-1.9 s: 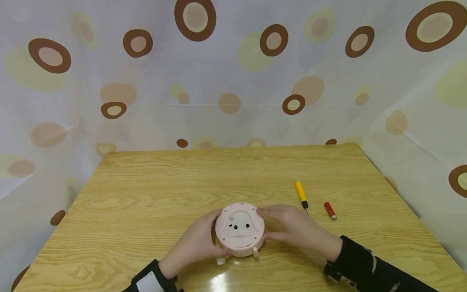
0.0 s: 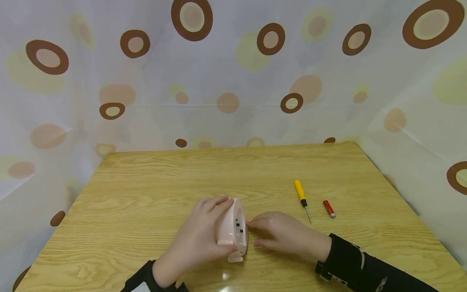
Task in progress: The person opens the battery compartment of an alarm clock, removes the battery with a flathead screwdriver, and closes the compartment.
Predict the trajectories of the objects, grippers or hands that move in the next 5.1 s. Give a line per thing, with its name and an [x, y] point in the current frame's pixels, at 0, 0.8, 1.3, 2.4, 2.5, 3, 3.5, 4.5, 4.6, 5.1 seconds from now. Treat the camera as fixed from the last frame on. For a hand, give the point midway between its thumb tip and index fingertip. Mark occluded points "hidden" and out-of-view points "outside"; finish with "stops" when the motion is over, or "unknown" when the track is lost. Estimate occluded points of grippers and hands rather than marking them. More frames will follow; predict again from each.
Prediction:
pink alarm clock: [232, 229] [232, 228] [236, 230] [240, 228] [243, 227] stops
right hand: [255, 230] [259, 222] [251, 219] [255, 220] [257, 220] [266, 218] [266, 226] [269, 231] [270, 230] [265, 227]

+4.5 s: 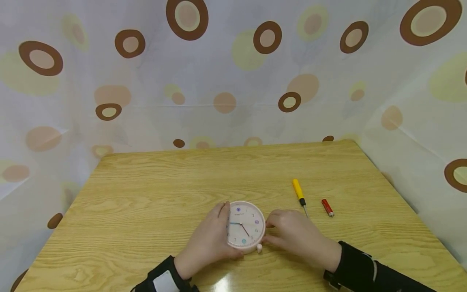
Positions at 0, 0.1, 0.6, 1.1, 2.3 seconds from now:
pink alarm clock: [244, 226] [244, 226] [243, 226] [241, 220] [240, 203]
left hand: [241, 224] [242, 224] [241, 223] [240, 218] [239, 200]
right hand: [268, 231] [268, 230] [264, 227] [263, 223] [260, 205]

